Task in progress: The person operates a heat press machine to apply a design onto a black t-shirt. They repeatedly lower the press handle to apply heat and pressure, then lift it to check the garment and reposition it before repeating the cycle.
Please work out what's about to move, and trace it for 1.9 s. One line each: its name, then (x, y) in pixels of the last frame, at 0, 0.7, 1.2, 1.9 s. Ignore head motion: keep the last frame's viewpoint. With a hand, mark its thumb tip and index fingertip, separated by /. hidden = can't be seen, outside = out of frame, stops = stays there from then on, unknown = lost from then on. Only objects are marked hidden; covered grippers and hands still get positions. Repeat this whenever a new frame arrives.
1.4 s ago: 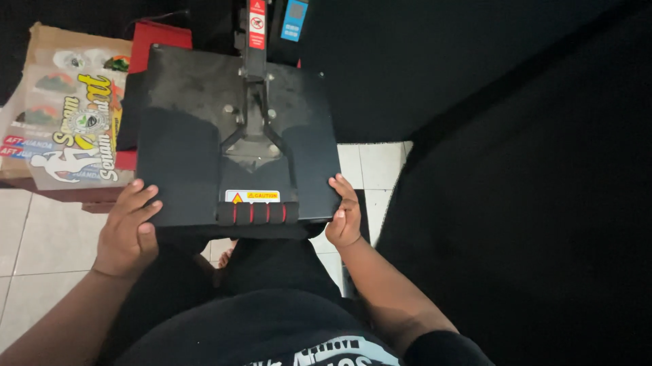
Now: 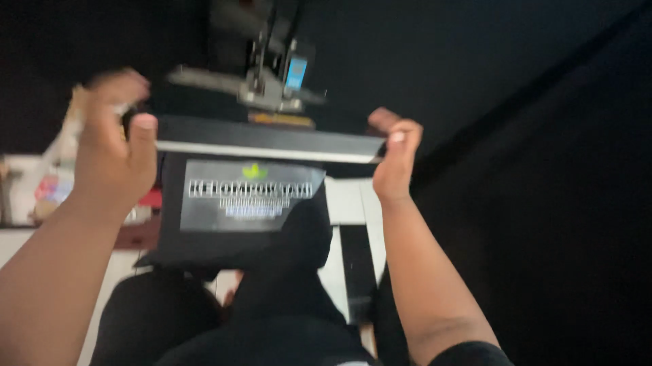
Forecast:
left hand: (142, 115)/(136, 87) (189, 244)/(192, 219) (182, 253)/(189, 230) (185, 255)/(182, 226)
right hand: (397, 134)/(393, 130) (289, 238)/(279, 221) (289, 250)/(279, 231) (287, 249)/(282, 226)

